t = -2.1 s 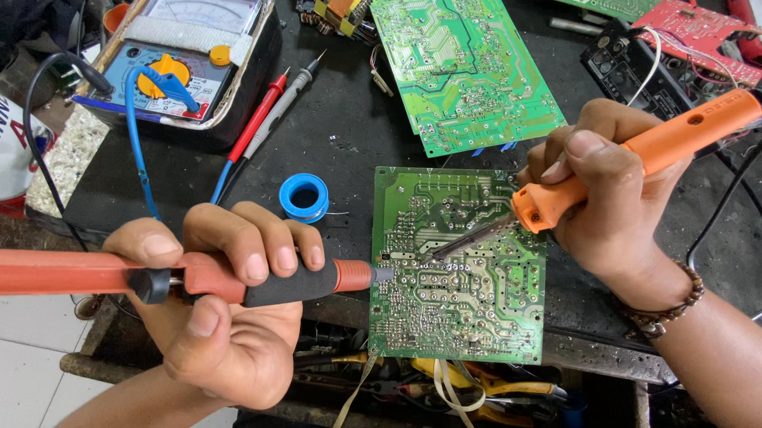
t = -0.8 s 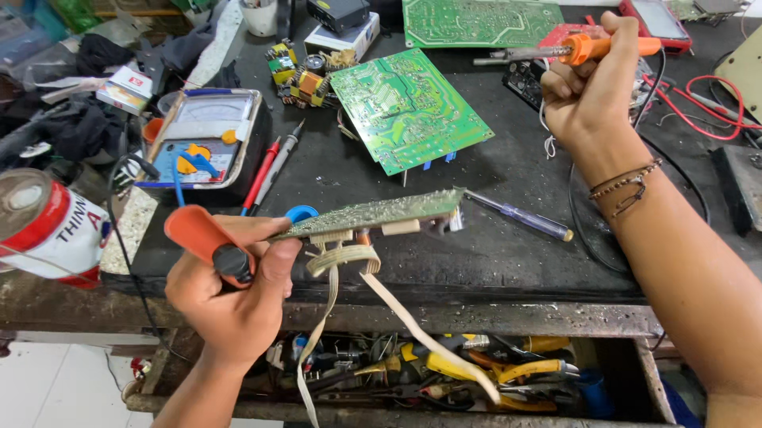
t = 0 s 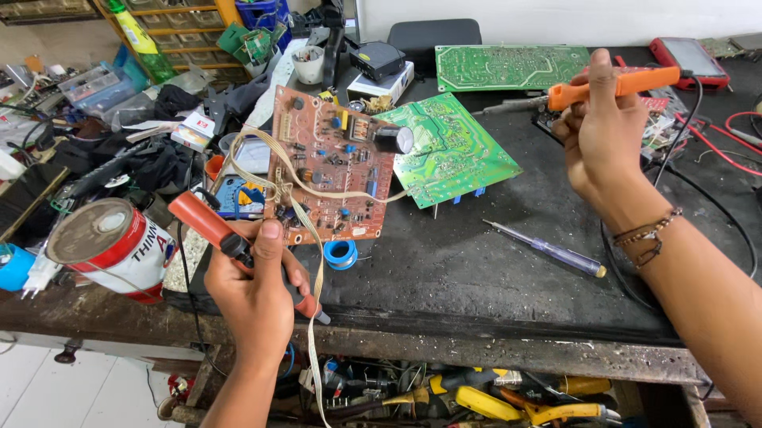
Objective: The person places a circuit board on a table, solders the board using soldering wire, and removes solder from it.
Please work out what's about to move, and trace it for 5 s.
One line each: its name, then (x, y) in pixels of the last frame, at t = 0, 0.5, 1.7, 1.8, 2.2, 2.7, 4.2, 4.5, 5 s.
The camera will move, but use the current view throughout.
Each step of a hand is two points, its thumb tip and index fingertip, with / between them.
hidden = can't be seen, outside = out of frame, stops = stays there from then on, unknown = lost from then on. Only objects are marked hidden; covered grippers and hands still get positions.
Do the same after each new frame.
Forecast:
square green circuit board with ribbon cables: (333, 166) (359, 173) (420, 303) (421, 304) (403, 298) (364, 276) (385, 237) (385, 236) (378, 242)
orange soldering iron: (571, 94) (531, 68) (476, 200) (477, 201) (463, 177) (472, 180) (449, 234) (446, 225) (428, 252)
red-orange desoldering pump: (240, 250) (254, 264) (312, 327) (311, 328) (306, 323) (199, 336) (287, 255) (288, 254) (290, 244)
left hand: (271, 228)/(279, 242) (291, 246)/(296, 267) (342, 359)/(348, 365) (323, 359)/(352, 367) (327, 384)/(325, 357) (237, 325)/(232, 309) (322, 270)/(312, 246) (322, 275)/(312, 243) (340, 283)/(316, 230)
right hand: (603, 54)/(582, 86) (514, 125)/(504, 124) (489, 279)/(475, 252) (488, 279)/(476, 251) (485, 279)/(468, 229) (457, 257)/(494, 240) (446, 273)/(461, 274) (441, 281)/(468, 274) (431, 294)/(445, 289)

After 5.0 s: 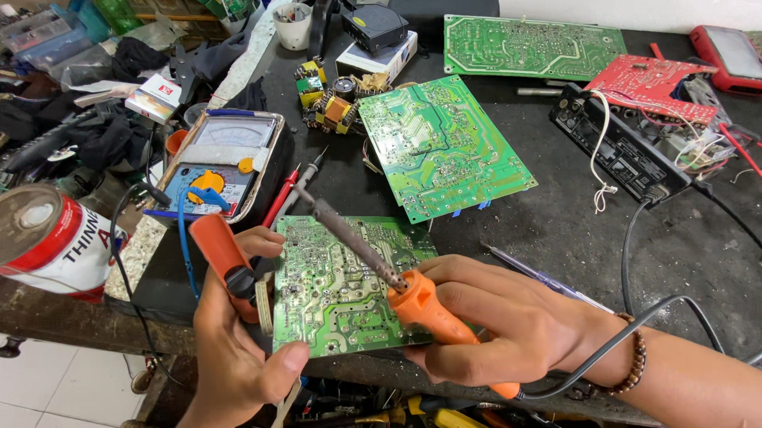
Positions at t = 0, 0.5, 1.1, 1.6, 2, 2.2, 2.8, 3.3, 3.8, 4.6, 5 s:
square green circuit board with ribbon cables: (351, 285) (363, 271) (361, 274) (346, 288) (406, 349) (404, 313) (387, 294) stops
orange soldering iron: (414, 300) (494, 211) (481, 135) (472, 131) (557, 76) (581, 67) (565, 86) (532, 120) (349, 291) (371, 274) (396, 257)
red-orange desoldering pump: (238, 276) (235, 277) (210, 276) (260, 420) (319, 341) (332, 295) (230, 289) (196, 355) (216, 421) (271, 389) (259, 354)
blue spool of solder wire: (297, 265) (297, 265) (297, 265) (297, 265) (297, 265) (297, 265) (297, 265) (267, 328) (293, 396) (327, 376) (323, 341)
left hand: (299, 334)/(278, 251) (290, 321)/(272, 251) (256, 283)/(258, 266) (295, 363)/(294, 349) (337, 304)/(335, 299) (345, 262)/(337, 256) (271, 297)/(260, 251) (251, 341)/(231, 315) (298, 417)/(292, 364) (343, 388)/(333, 337) (346, 357)/(317, 313)
right hand: (415, 357)/(432, 355) (490, 282)/(462, 234) (455, 197)/(470, 167) (451, 201)/(456, 156) (526, 114)/(552, 99) (582, 94)/(585, 90) (572, 115)/(577, 107) (500, 168)/(543, 189) (333, 383)/(373, 385) (376, 352)/(396, 351) (389, 327)/(423, 327)

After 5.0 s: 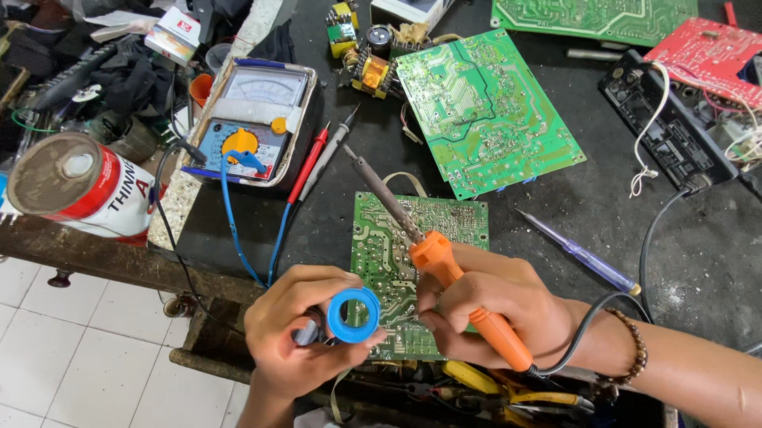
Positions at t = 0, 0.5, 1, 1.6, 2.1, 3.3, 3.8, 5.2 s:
orange soldering iron: (435, 256) (522, 228) (481, 210) (463, 216) (464, 220) (460, 240) stops
red-orange desoldering pump: (304, 331) (261, 294) (259, 284) (248, 284) (249, 283) (252, 286) (252, 286) (260, 323)
blue spool of solder wire: (354, 314) (312, 278) (306, 275) (295, 276) (297, 277) (299, 276) (299, 276) (314, 272)
left hand: (380, 338)/(354, 295) (337, 288)/(315, 276) (330, 286)/(307, 278) (312, 290)/(303, 270) (312, 292)/(305, 269) (314, 293)/(308, 273) (313, 291)/(308, 275) (325, 351)/(301, 314)
right hand: (424, 320)/(457, 325) (610, 206)/(515, 176) (503, 169)/(488, 195) (474, 186)/(459, 209) (475, 191)/(461, 211) (466, 224)/(459, 226) (464, 212)/(457, 220) (461, 219)/(457, 229)

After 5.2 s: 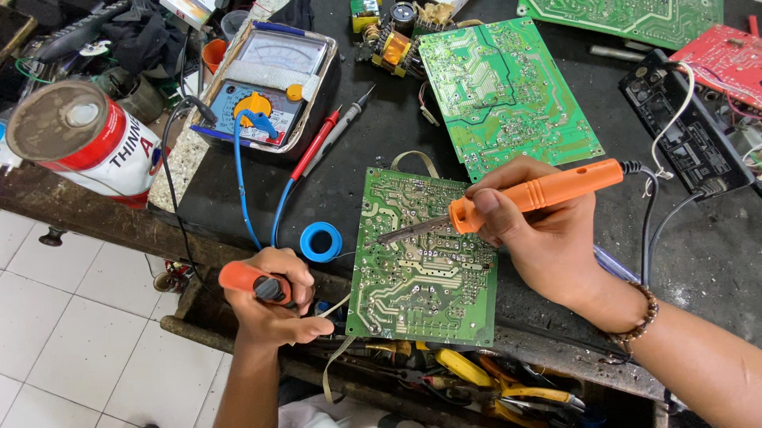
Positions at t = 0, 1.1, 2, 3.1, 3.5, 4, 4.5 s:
orange soldering iron: (479, 212) (475, 199) stops
red-orange desoldering pump: (264, 287) (303, 295) (310, 302) (313, 301) stops
left hand: (329, 320)/(306, 282) (360, 365)/(336, 297) (366, 351)/(338, 302) (368, 351)/(339, 300) (368, 350)/(338, 303) (367, 350)/(338, 304) (370, 351)/(335, 310)
right hand: (482, 192)/(475, 205) (478, 173)/(472, 195) stops

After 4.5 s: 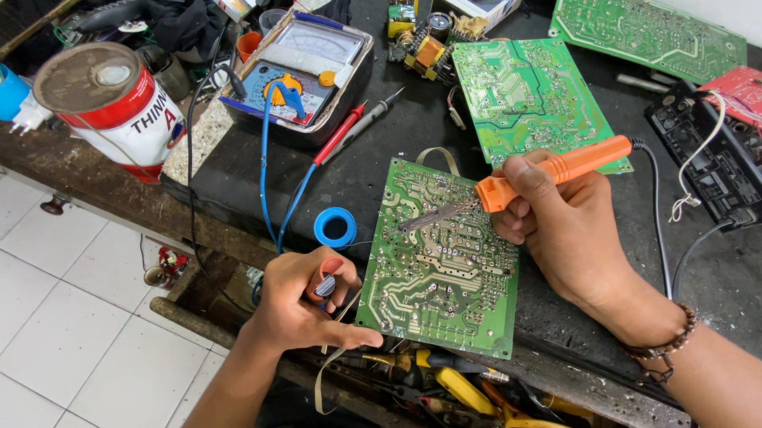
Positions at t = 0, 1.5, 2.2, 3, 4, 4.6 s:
orange soldering iron: (504, 190) (501, 192) (503, 190) (504, 192) (562, 159) (495, 190)
red-orange desoldering pump: (325, 284) (200, 295) (182, 345) (261, 329) (258, 161) (162, 274)
left hand: (377, 343)/(343, 296) (213, 315)/(192, 228) (196, 361)/(122, 321) (294, 344)/(267, 293) (383, 303)/(408, 230) (56, 251)/(137, 276)
right hand: (513, 162)/(509, 193) (511, 161)/(513, 197) (513, 161)/(506, 193) (512, 160)/(513, 198) (598, 129)/(556, 152) (524, 169)/(493, 181)

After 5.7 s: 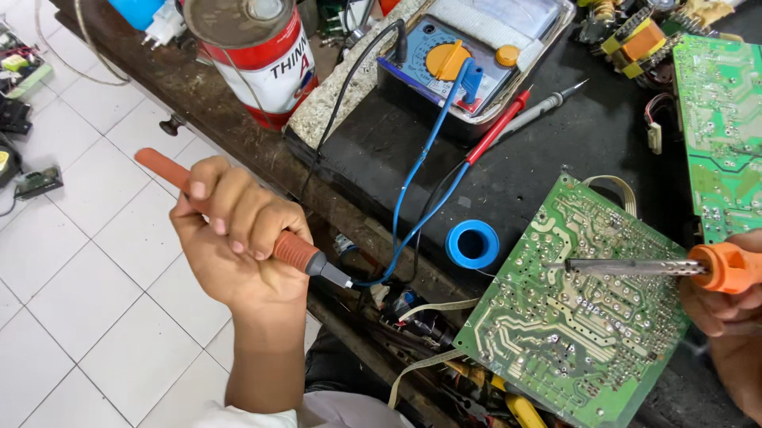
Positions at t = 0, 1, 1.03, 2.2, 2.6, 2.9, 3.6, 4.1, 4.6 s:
orange soldering iron: (724, 267) outside outside outside outside outside outside outside outside
red-orange desoldering pump: (238, 216) outside outside outside outside outside outside outside outside
left hand: (191, 196)/(201, 204) outside outside outside outside (107, 412)/outside (170, 424)/outside (198, 405)/outside outside
right hand: (748, 277)/(729, 247) outside outside outside outside outside outside outside outside

